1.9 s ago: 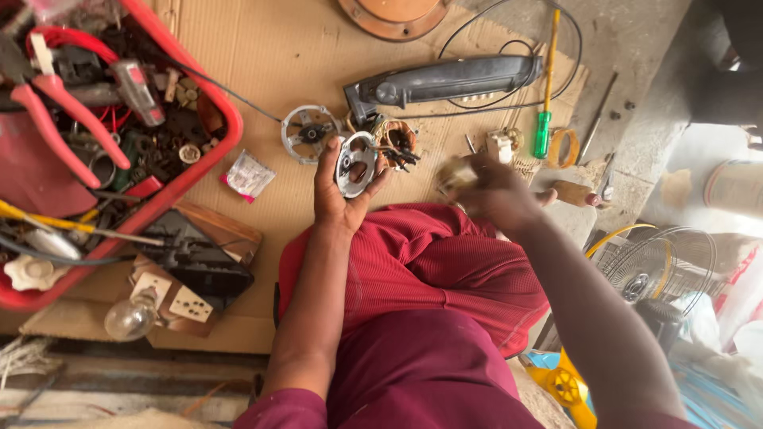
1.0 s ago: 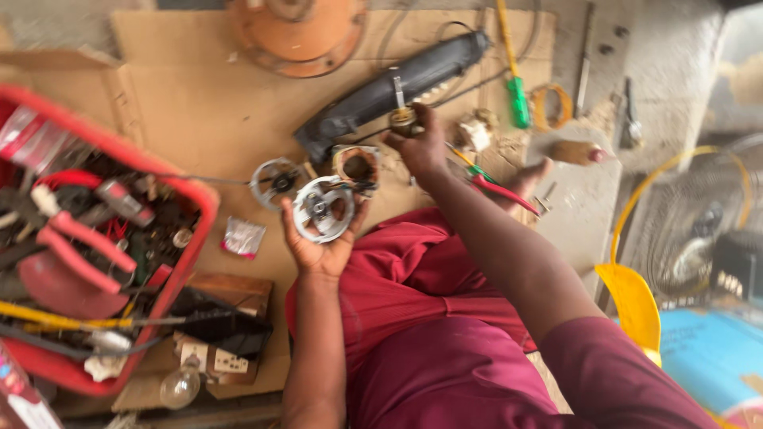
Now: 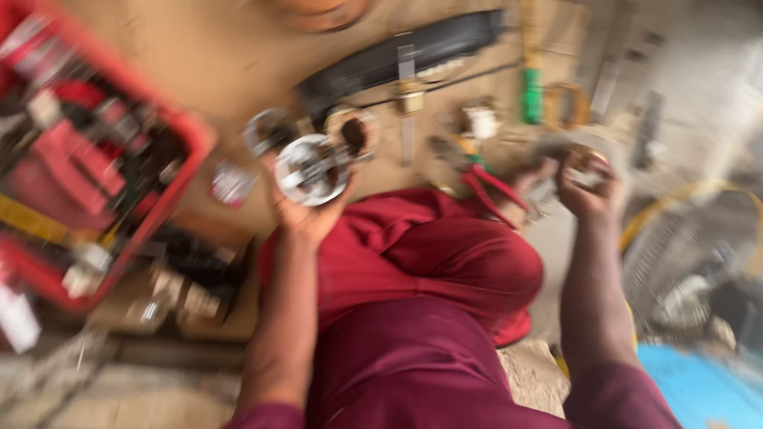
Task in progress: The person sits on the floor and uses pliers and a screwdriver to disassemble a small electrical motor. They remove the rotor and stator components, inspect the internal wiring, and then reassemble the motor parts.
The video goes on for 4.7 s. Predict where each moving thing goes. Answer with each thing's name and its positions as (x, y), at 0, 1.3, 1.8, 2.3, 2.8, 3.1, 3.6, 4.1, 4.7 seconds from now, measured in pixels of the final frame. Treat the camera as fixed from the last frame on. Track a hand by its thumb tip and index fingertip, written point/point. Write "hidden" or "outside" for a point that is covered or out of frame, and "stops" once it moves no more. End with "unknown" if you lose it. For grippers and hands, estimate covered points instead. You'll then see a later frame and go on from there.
silver motor end cover: (311, 170) (319, 157) (319, 156) (319, 157) (321, 156) (322, 156) (325, 157) (318, 156) (317, 165)
oil bottle with red cap: (584, 167) (375, 125) (372, 126) (373, 127) (374, 126) (375, 127) (375, 130) (404, 129) (468, 126)
left hand: (262, 159)/(311, 140) (278, 149)/(326, 132) (279, 149)/(327, 131) (280, 151)/(327, 132) (286, 152)/(325, 132) (291, 154)/(326, 133) (296, 154)/(326, 134) (317, 165)/(324, 139) (349, 181)/(282, 139)
right hand: (605, 154)/(590, 149) (369, 137)/(382, 116) (364, 139)/(380, 119) (365, 139)/(381, 119) (367, 138)/(384, 117) (368, 139)/(384, 120) (367, 143)/(384, 122) (399, 137)/(405, 127) (478, 132)/(469, 129)

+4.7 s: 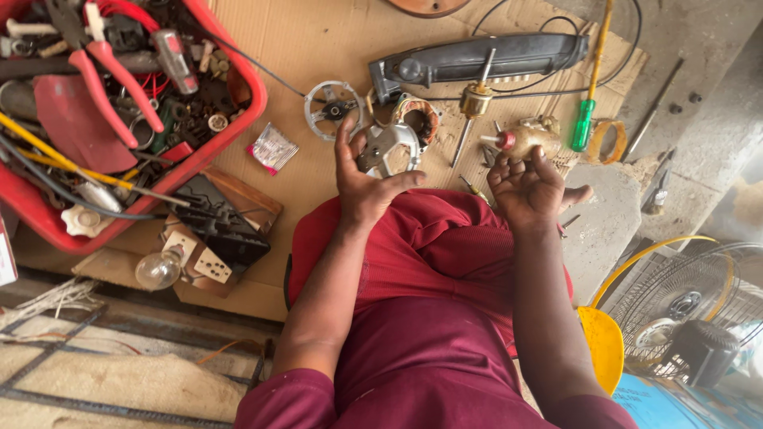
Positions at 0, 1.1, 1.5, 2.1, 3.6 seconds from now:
oil bottle with red cap: (528, 142) (555, 103) (553, 101) (558, 97) (571, 84)
left hand: (420, 176)/(354, 118) (328, 140)/(385, 142) (329, 140)/(386, 144) (332, 139)/(386, 146) (336, 139)/(390, 148)
right hand: (542, 150)/(529, 145) (551, 106)/(568, 103) (548, 107)/(565, 101) (553, 103)/(574, 98) (565, 88)/(587, 84)

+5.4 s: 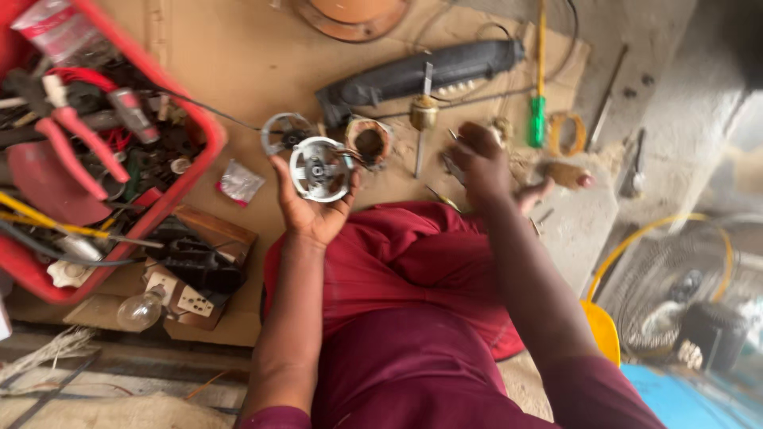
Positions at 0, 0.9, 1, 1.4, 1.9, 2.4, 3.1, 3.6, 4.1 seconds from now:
silver motor end cover: (320, 169) (335, 169) (333, 168) (334, 170) (334, 171) (330, 172) (328, 161) stops
motor rotor with steel shaft: (423, 113) (355, 191) (353, 189) (354, 179) (349, 178) (340, 174) (333, 162) (331, 161) (319, 163)
left hand: (273, 158)/(327, 143) (307, 150)/(330, 146) (306, 152)/(330, 146) (316, 152)/(335, 151) (320, 149)/(343, 149) (315, 153)/(344, 148) (310, 142)/(332, 139) (309, 143)/(330, 139) (301, 141)/(334, 137)
right hand: (464, 152)/(470, 134) (355, 198)/(371, 199) (348, 198)/(365, 198) (350, 198)/(356, 168) (346, 150)/(358, 179) (342, 156)/(355, 181) (403, 150)/(415, 181) (399, 144)/(415, 154) (386, 166)/(389, 159)

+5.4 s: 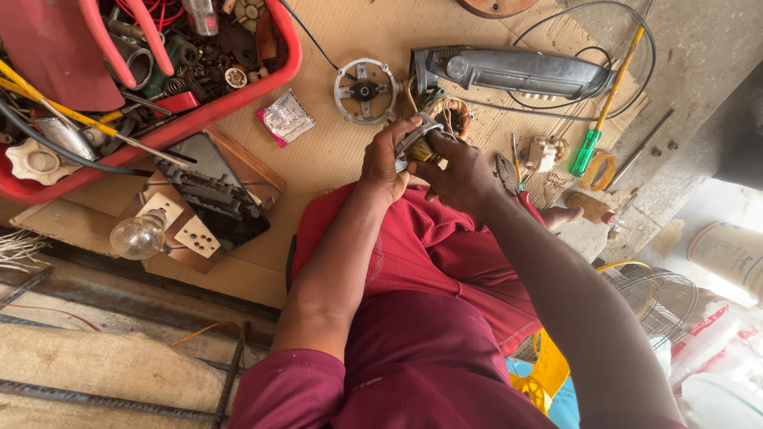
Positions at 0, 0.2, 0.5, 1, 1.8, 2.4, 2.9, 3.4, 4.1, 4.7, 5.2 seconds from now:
left hand: (411, 121)/(421, 122) (405, 119)/(418, 119) (412, 116)/(423, 120) (423, 115)/(435, 131) (418, 119)/(427, 124) (416, 120)/(424, 124) (401, 111)/(417, 113) (401, 111)/(414, 112) (407, 110)/(418, 113) (411, 116)/(421, 122) (416, 124)/(422, 132)
right hand: (412, 169)/(418, 146) (408, 167)/(423, 124) (414, 171)/(428, 129) (423, 171)/(429, 130) (424, 166)/(429, 136) (419, 168)/(429, 136) (506, 160)/(498, 191) (502, 161)/(493, 189) (501, 178)/(504, 177) (478, 174)/(474, 177) (419, 165)/(425, 148)

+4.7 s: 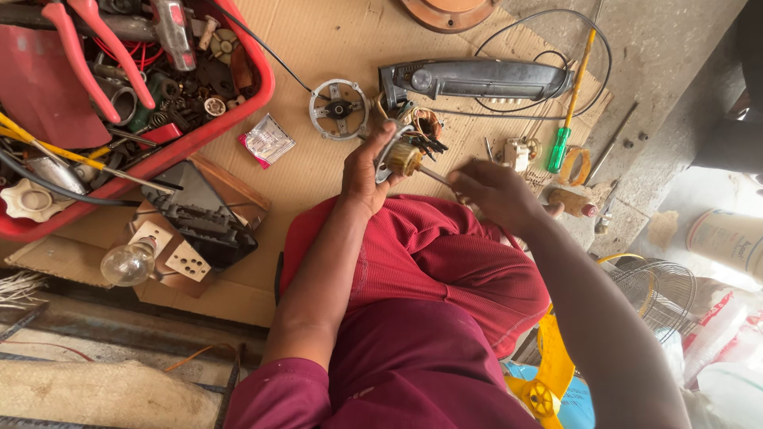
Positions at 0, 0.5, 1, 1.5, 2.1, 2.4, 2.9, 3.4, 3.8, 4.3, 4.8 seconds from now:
motor rotor with steel shaft: (404, 160) (403, 158) (403, 161) (401, 161) (409, 164) (409, 162) (396, 154) (395, 155) (395, 155) (392, 149) (392, 145)
left hand: (385, 128)/(397, 133) (391, 135)/(398, 142) (388, 135)/(397, 138) (385, 134)/(396, 139) (395, 133)/(407, 145) (395, 134)/(407, 148) (367, 124)/(383, 124) (362, 120)/(391, 125) (361, 120)/(390, 125) (353, 120)/(399, 130) (350, 122)/(399, 127)
right hand: (453, 178)/(452, 181) (396, 174)/(403, 157) (391, 172)/(408, 147) (392, 173)/(401, 151) (401, 173)/(407, 158) (404, 171)/(408, 152) (469, 160)/(462, 194) (461, 168)/(460, 161) (463, 155)/(467, 181) (453, 134)/(453, 112) (425, 105)/(452, 88)

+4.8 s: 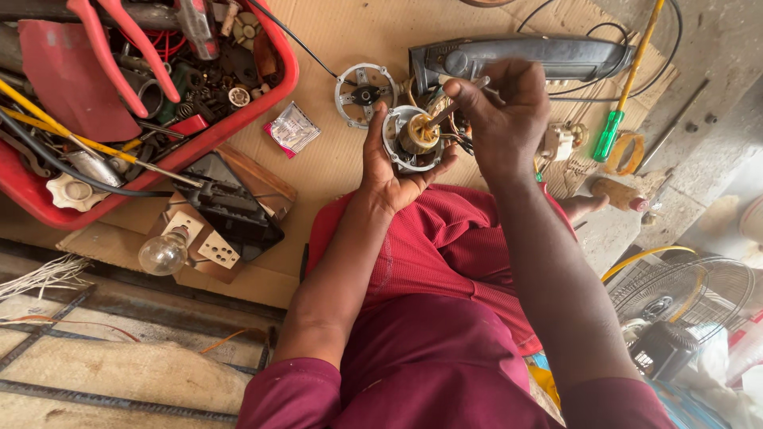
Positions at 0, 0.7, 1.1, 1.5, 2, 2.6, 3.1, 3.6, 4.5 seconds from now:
silver motor end cover: (409, 141) (410, 137) (409, 137) (408, 133) (423, 140) (422, 130) (413, 134) (416, 142) (407, 140)
motor rotor with steel shaft: (420, 132) (421, 129) (420, 130) (421, 130) (435, 153) (434, 152) (430, 149) (429, 155) (525, 161)
left hand: (376, 105)/(428, 109) (376, 103)/(427, 105) (377, 103)/(426, 106) (381, 102)/(418, 108) (427, 128)/(428, 128) (430, 128)/(431, 122) (416, 117)/(421, 119) (419, 123)/(424, 129) (387, 110)/(411, 120)
right hand: (458, 88)/(489, 67) (476, 90)/(481, 66) (470, 90)/(493, 64) (477, 110)/(499, 90) (428, 160)/(435, 156) (469, 153)/(457, 174) (494, 189)/(488, 197) (434, 180)/(456, 164) (530, 169)/(522, 152)

